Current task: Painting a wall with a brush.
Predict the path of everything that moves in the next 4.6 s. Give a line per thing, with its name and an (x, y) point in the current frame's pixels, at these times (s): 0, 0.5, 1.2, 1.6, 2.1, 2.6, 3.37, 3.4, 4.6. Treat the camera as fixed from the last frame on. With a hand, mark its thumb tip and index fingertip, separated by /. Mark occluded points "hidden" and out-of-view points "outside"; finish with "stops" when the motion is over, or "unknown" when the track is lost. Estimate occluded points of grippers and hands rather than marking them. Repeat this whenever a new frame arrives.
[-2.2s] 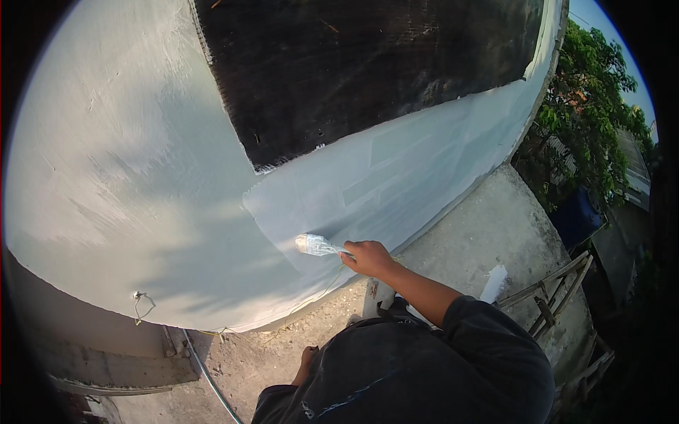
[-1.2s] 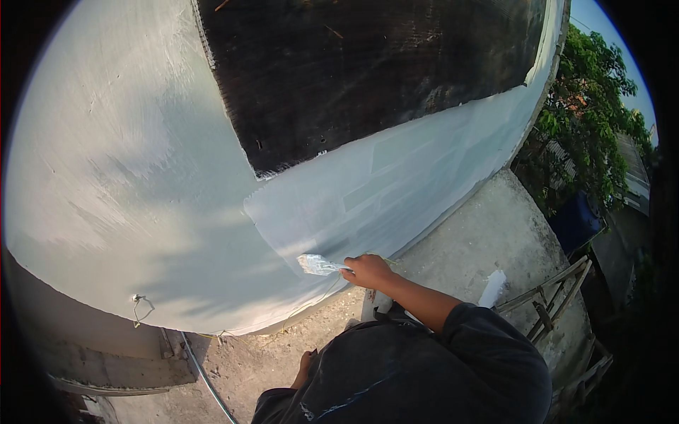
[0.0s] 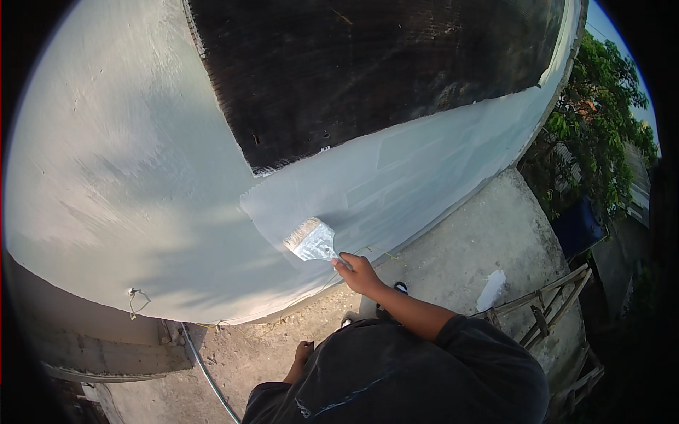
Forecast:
wide paint-covered paintbrush: (315, 244) (325, 271) (377, 250) (370, 231) (327, 212) (336, 243) (358, 238) (362, 235) (480, 153)
left hand: (315, 341)/(311, 345) (315, 351)/(311, 354) (320, 339)/(318, 341) (319, 336)/(319, 339) (305, 358)/(305, 361) (313, 338)/(314, 342) (315, 346)/(315, 351) (317, 344)/(317, 348) (364, 322)/(359, 322)
right hand: (334, 263)/(342, 269) (338, 283)/(345, 287) (391, 269)/(390, 280) (388, 254)/(387, 267) (341, 237)/(339, 251) (349, 263)/(352, 275) (371, 261)/(369, 274) (376, 259)/(374, 272) (483, 173)/(477, 181)

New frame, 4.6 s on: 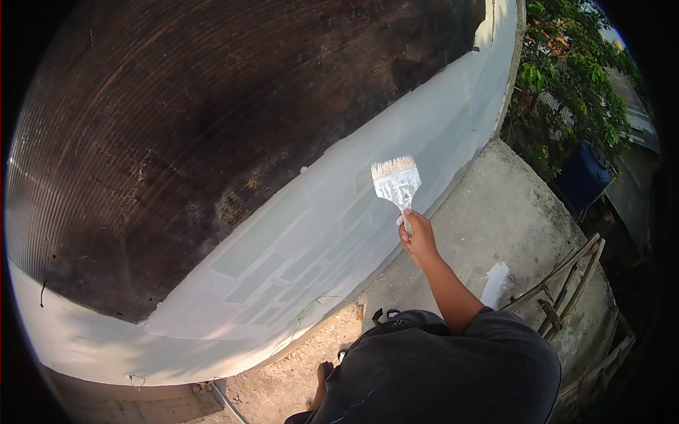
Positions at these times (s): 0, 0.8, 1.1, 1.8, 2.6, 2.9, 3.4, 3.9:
wide paint-covered paintbrush: (398, 187) (378, 197) (359, 241) (354, 250) (384, 218) (401, 195) stops
left hand: (343, 360)/(338, 360) (336, 358)/(333, 359) (334, 353)/(334, 358) (335, 368)/(331, 371) (334, 364)/(330, 367) (332, 359)/(329, 364) (329, 357)/(324, 361) (331, 354)/(325, 359)
right hand: (406, 213)/(399, 226) (401, 212)/(391, 228) (380, 254)/(379, 264) (373, 265)/(371, 274) (398, 236)/(389, 243) (413, 216)/(412, 222) stops

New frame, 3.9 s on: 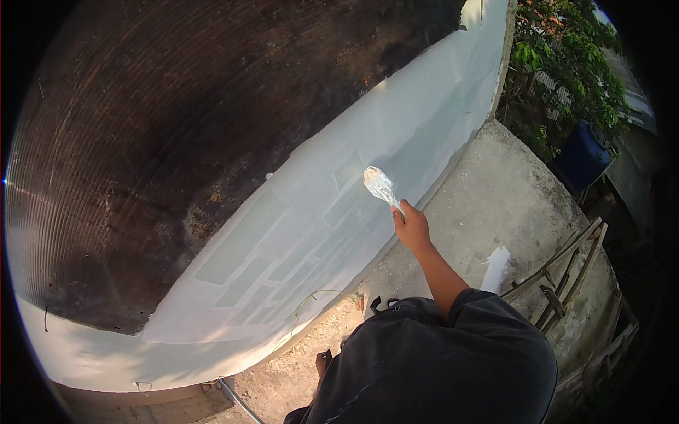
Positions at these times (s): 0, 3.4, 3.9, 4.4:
wide paint-covered paintbrush: (381, 187) (372, 196) (367, 201) hidden
right hand: (396, 209)/(403, 211) (387, 214)/(380, 224) (385, 218)/(379, 228) unknown

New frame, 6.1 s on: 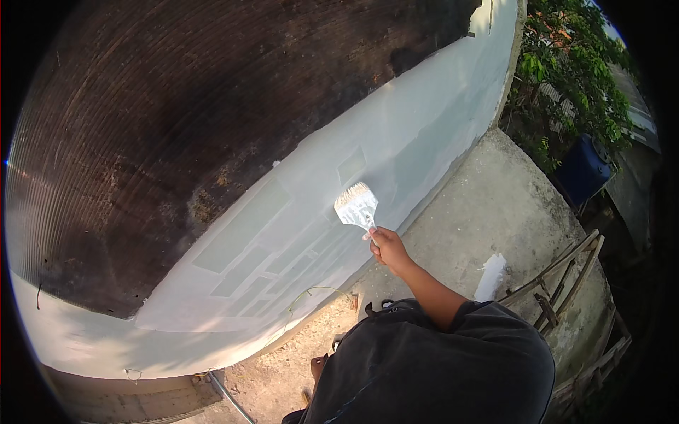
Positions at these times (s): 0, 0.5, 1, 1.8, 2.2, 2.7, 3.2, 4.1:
wide paint-covered paintbrush: (359, 209) (376, 201) (356, 226) (348, 221) (348, 223) (349, 221) (347, 222) (348, 232)
right hand: (372, 231)/(365, 242) (383, 226)/(376, 234) (368, 249)/(376, 252) (361, 246)/(370, 245) (365, 247)/(373, 247) (367, 245)/(375, 245) (364, 243)/(372, 244) (366, 250)/(373, 251)

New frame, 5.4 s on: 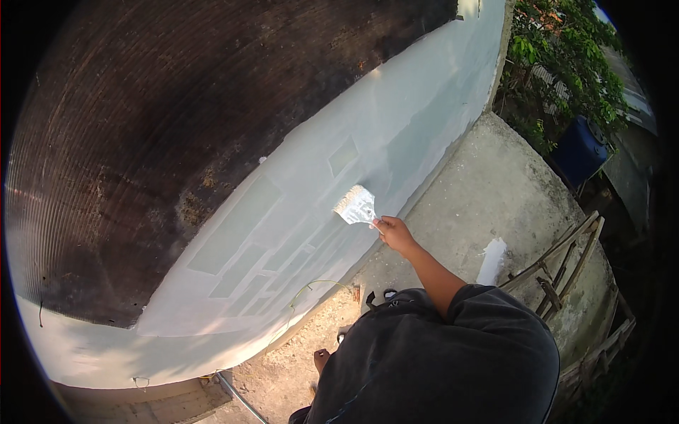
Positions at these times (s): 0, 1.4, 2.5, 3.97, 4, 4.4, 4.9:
wide paint-covered paintbrush: (359, 209) (355, 209) (360, 198) (393, 177) (389, 177) (397, 179) (397, 173)
right hand: (378, 221)/(375, 231) (376, 219)/(376, 227) (376, 216)/(376, 225) (402, 196)/(399, 205) (399, 197)/(396, 206) (402, 198)/(398, 205) (406, 194)/(402, 200)

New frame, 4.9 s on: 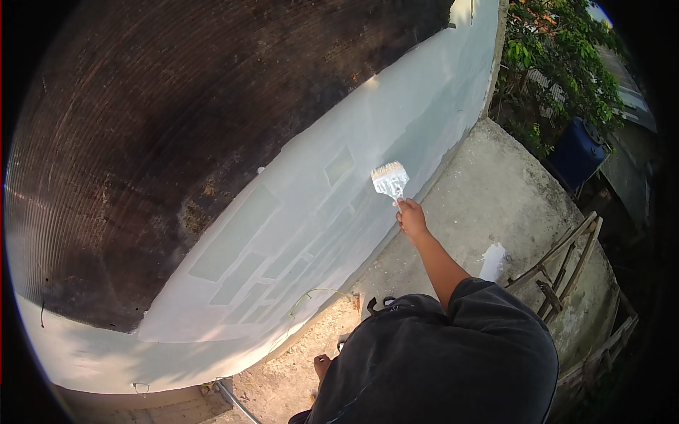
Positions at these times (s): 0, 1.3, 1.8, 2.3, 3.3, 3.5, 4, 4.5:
wide paint-covered paintbrush: (392, 182) (351, 217) (362, 201) (365, 193) (391, 177) (349, 213) (384, 179) (383, 186)
right hand: (401, 202)/(397, 209) (374, 227)/(372, 232) (379, 217)/(376, 209) (379, 218)/(378, 203) (396, 204)/(394, 197) (368, 230)/(365, 223) (390, 206)/(387, 200) (384, 214)/(383, 208)

